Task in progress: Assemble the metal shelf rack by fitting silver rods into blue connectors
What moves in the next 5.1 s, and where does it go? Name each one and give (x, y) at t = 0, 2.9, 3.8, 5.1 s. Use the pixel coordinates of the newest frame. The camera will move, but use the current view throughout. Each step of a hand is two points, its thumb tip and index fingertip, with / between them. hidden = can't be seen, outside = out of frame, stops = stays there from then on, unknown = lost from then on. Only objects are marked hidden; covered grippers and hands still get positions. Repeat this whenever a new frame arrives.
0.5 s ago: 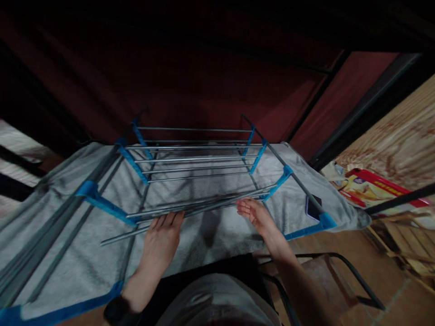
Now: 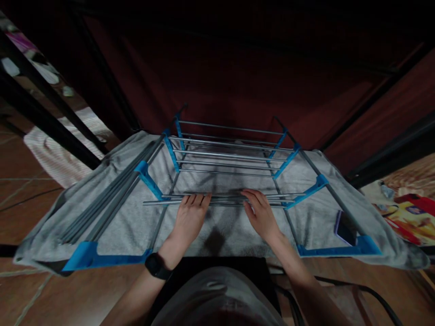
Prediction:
silver metal rod: (219, 202) (221, 191) stops
right hand: (246, 203)/(240, 195) (236, 194)/(232, 191) stops

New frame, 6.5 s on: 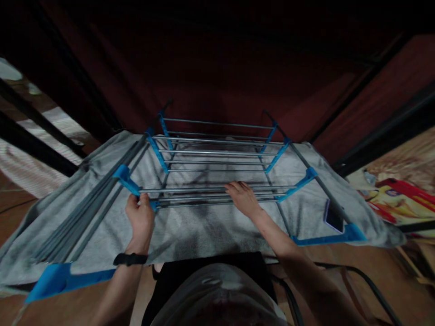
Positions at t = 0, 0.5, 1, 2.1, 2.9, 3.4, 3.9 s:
right hand: (228, 193)/(223, 189) (228, 192)/(223, 188) (228, 192)/(223, 189) (225, 193)/(223, 189) (229, 193)/(221, 185) (233, 195)/(226, 185) (239, 199)/(229, 187)

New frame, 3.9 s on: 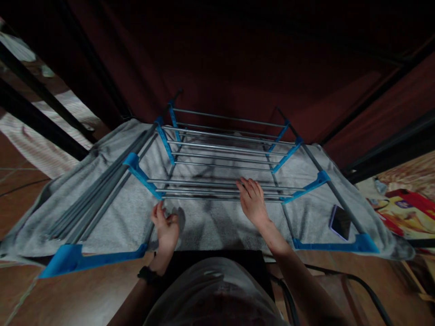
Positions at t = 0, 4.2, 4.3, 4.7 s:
silver metal rod: hidden (226, 241) (228, 236) (224, 224)
right hand: (244, 196)/(235, 183) (259, 229)/(255, 222) (267, 223)/(262, 220) (272, 210)/(269, 211)

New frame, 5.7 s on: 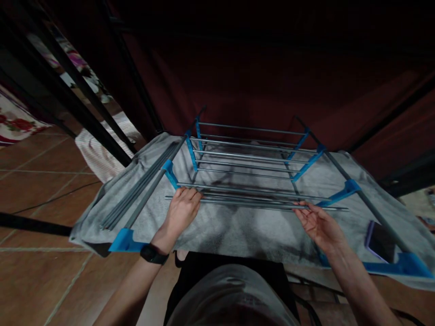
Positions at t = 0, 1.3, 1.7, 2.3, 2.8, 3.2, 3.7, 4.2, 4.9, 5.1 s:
silver metal rod: (250, 204) (253, 195) (251, 193) (250, 191) (251, 189) (250, 188) (249, 188) (252, 189) stops
left hand: (201, 199)/(204, 199) (210, 186)/(216, 185) (209, 183)/(215, 183) (202, 185)/(209, 176) (200, 185)/(208, 177) (197, 183)/(205, 176) (150, 185)/(140, 178) (159, 177)/(154, 177) stops
right hand: (307, 206)/(307, 202) (283, 198)/(285, 196) (280, 195)/(281, 193) (279, 194)/(281, 192) (279, 194)/(281, 192) (279, 192)/(280, 190) (277, 191)/(278, 190) (281, 193)/(279, 193) stops

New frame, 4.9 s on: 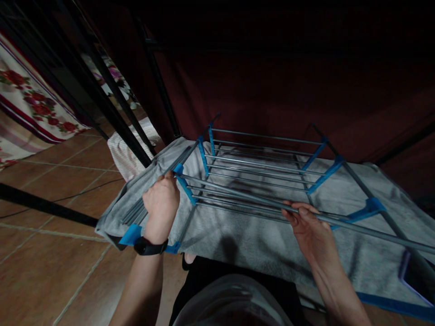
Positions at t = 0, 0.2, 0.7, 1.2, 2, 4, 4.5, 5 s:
silver metal rod: (268, 201) (268, 198) (268, 200) (268, 201) (271, 199) (261, 187) stops
left hand: (174, 180)/(171, 177) (174, 180)/(171, 178) (174, 180)/(172, 179) (174, 180)/(172, 180) (186, 178)/(181, 165) (244, 189)/(252, 183) stops
right hand: (299, 209)/(296, 208) (299, 206)/(297, 205) (297, 205)/(296, 204) (297, 207)/(295, 205) (293, 200)/(291, 201) unknown

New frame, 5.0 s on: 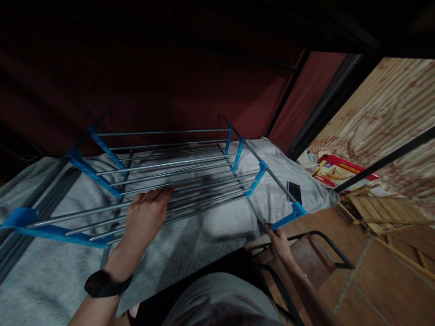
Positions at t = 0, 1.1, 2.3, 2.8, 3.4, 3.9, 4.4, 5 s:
silver metal rod: (185, 188) (169, 192) hidden hidden (163, 208) (163, 241) (181, 246) (192, 243)
metal rack frame with blue connectors: (187, 177) (181, 174) (178, 176) (178, 179) (182, 179) stops
left hand: (167, 198)/(173, 189) (158, 197)/(165, 186) unknown
right hand: (266, 226)/(264, 228) (255, 230)/(254, 233) (267, 219)/(266, 218) (269, 220)/(268, 218) (273, 217)/(273, 215) (297, 215)/(310, 201) (233, 230)/(221, 221) (227, 230)/(220, 226)

